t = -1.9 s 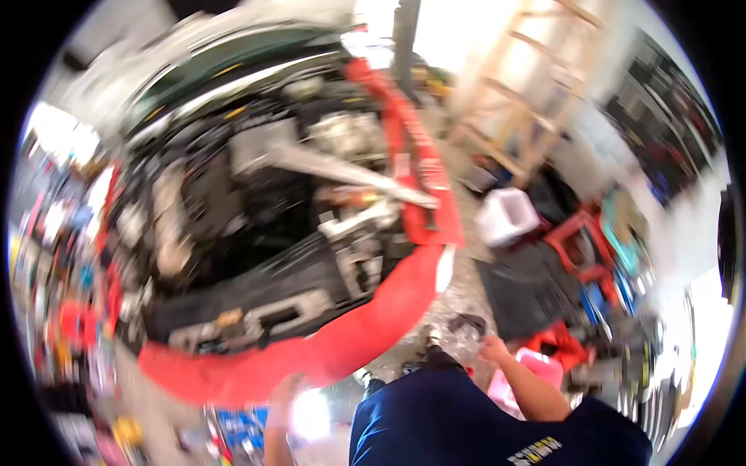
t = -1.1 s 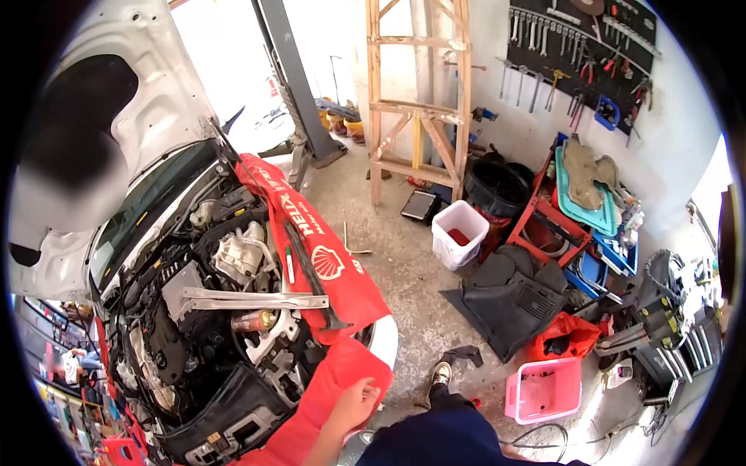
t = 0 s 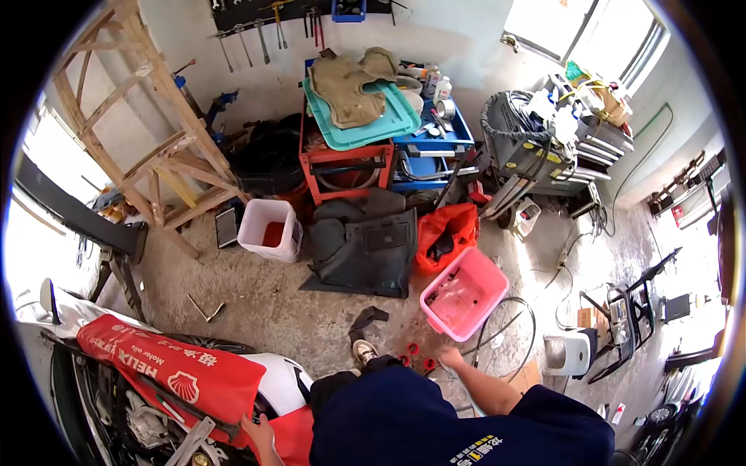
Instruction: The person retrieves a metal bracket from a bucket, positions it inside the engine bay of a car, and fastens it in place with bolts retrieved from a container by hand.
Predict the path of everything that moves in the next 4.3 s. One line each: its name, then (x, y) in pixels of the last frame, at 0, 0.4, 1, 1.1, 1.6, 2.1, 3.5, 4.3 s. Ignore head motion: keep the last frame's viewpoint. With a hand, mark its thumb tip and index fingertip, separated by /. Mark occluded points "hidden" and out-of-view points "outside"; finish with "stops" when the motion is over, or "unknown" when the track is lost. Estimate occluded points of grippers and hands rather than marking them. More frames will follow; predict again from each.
black metal brace bracket: (177, 403) (177, 403) (177, 403) (177, 403) (177, 403) (177, 403) (166, 391) (160, 371)
right hand: (440, 354)/(436, 351) (445, 341)/(441, 340) (437, 366)/(431, 361) (436, 362)/(430, 358) (421, 370)/(426, 374) (344, 335)/(347, 335) (176, 403)/(171, 388) (163, 377)/(159, 373)

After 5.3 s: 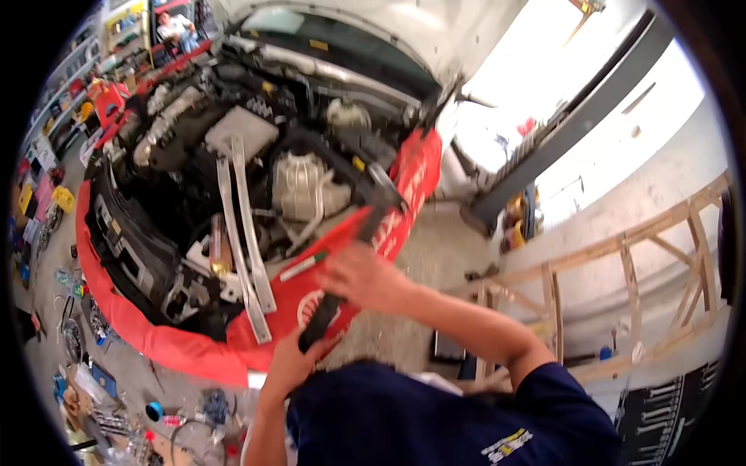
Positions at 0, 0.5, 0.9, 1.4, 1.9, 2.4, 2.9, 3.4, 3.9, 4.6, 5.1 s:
black metal brace bracket: (353, 256) (324, 218) (353, 137) (325, 95) (324, 98) (324, 103) (328, 100) (329, 101) (330, 109) (329, 94) (328, 95)
left hand: (328, 349)/(319, 339) (324, 293)/(314, 291) (311, 214)/(302, 205) (322, 209)/(313, 198) (324, 202)/(314, 198) stops
right hand: (343, 297)/(326, 283) (305, 233)/(309, 236) (343, 115)/(346, 121) (322, 81)/(323, 86) (322, 83)/(323, 86) (323, 89)/(325, 93) (324, 85)/(336, 87) (325, 87)/(337, 89) (326, 97)/(332, 97) (324, 88)/(332, 89) (323, 90)/(333, 91)

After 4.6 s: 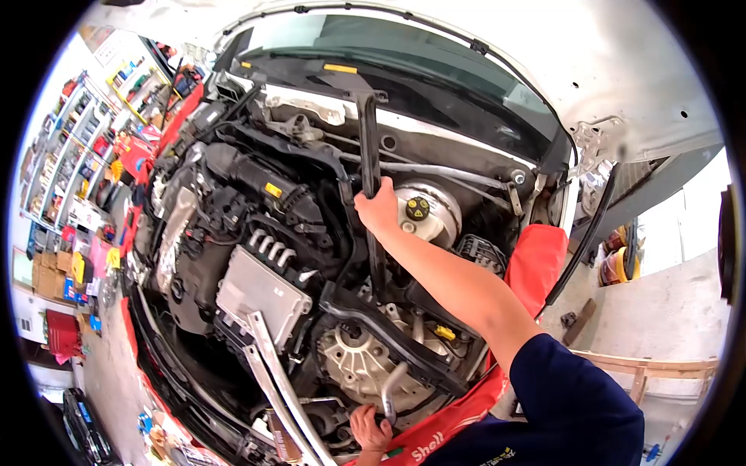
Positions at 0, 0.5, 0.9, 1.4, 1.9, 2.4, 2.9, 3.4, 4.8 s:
black metal brace bracket: (372, 196) (370, 195) (368, 207) (374, 203) (375, 202) (377, 197) (377, 198) (378, 196) (374, 235)
left hand: (388, 417)/(375, 407) (388, 417)/(375, 407) (387, 417)/(375, 407) (387, 417)/(375, 407) (386, 417)/(375, 407) (385, 418)/(375, 408) (386, 417)/(375, 408) (386, 418)/(375, 408) outside
right hand: (360, 194)/(373, 185) (358, 193)/(377, 186) (357, 200)/(376, 196) (363, 189)/(382, 187) (364, 180)/(385, 182) (371, 173)/(386, 163) (366, 175)/(391, 156) (370, 173)/(399, 160) outside

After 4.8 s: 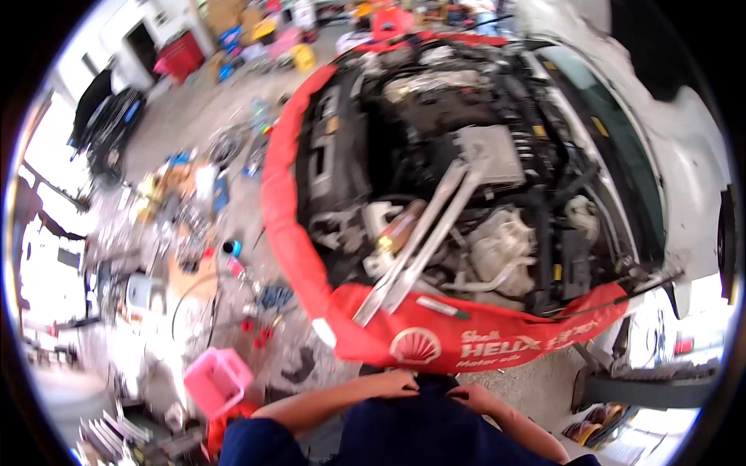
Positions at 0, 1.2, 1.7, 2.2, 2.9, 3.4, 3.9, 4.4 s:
small red cup of bolts: (267, 333) (267, 333) (267, 333) (267, 333) (265, 333) (289, 347) (382, 392) (442, 392)
left hand: (415, 395)/(414, 391) (398, 434)/(400, 426) (398, 430)/(395, 425) (289, 381)/(292, 381) (273, 340)/(276, 342) unknown
right hand: (451, 400)/(448, 394) (412, 420)/(410, 411) (421, 423)/(418, 418) (361, 397)/(364, 392) (300, 365)/(306, 365) unknown

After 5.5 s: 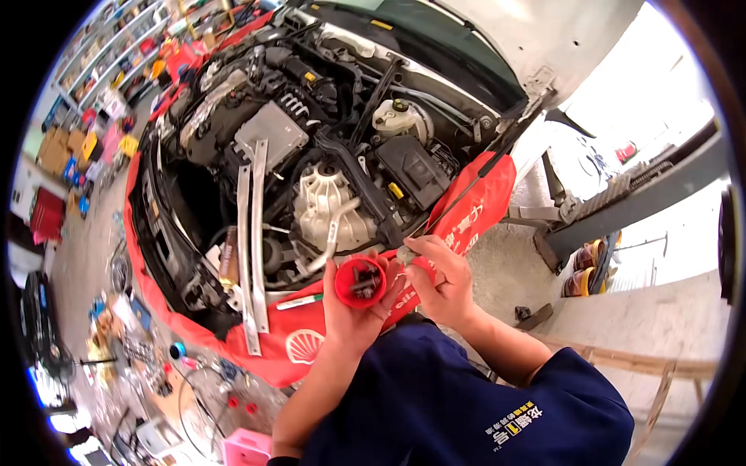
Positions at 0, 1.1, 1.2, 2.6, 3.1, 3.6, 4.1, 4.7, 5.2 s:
small red cup of bolts: (360, 282) (378, 270) (380, 270) (363, 267) (369, 268) (378, 273) (371, 274) (380, 275) (384, 273)
steel bolts with washers: (406, 254) (384, 273) (413, 262) (394, 283) (407, 270) (417, 248) hidden hidden (407, 303)
left hand: (329, 262)/(370, 255) (342, 252)/(384, 242) (340, 252)/(384, 241) (324, 255)/(364, 238) (325, 255)/(369, 241) (339, 261)/(381, 246) (342, 255)/(378, 243) (352, 257)/(384, 247) (354, 258)/(391, 251)
right hand: (410, 269)/(408, 244) (400, 275)/(398, 268) (416, 265)/(409, 260) (388, 288)/(388, 276) (401, 279)/(402, 261) (402, 258)/(399, 228) (394, 273)/(391, 263) (404, 272)/(405, 255) (415, 293)/(398, 293)

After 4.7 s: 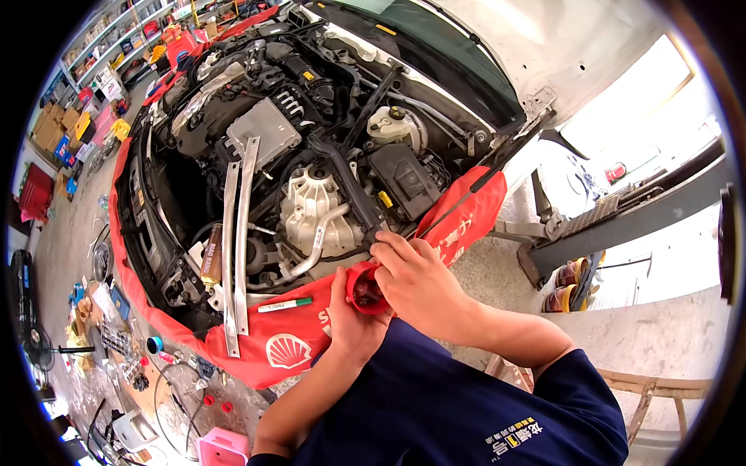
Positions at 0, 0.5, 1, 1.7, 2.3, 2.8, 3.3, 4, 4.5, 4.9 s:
small red cup of bolts: (368, 289) (371, 288) (353, 306) (422, 351) (486, 295) (503, 248) (516, 236) (567, 244) (414, 306) (319, 325)
steel bolts with washers: hidden (395, 318) (409, 317) hidden hidden hidden hidden hidden (441, 319) (394, 336)
left hand: (341, 269)/(373, 262) (343, 270)/(380, 266) (333, 286)/(356, 283) (420, 328)/(434, 338) (483, 276)/(492, 287) (500, 237)/(504, 245) (513, 227)/(517, 234) (561, 231)/(572, 238) (387, 297)/(408, 293) (306, 307)/(314, 313)
right hand: (392, 288)/(394, 271) (402, 310)/(387, 308) (408, 307)/(402, 306) (453, 377)/(458, 367) (511, 307)/(511, 304) (508, 266)/(510, 266) (505, 258)/(505, 258) (575, 252)/(578, 248) (430, 322)/(427, 312) (377, 349)/(374, 340)

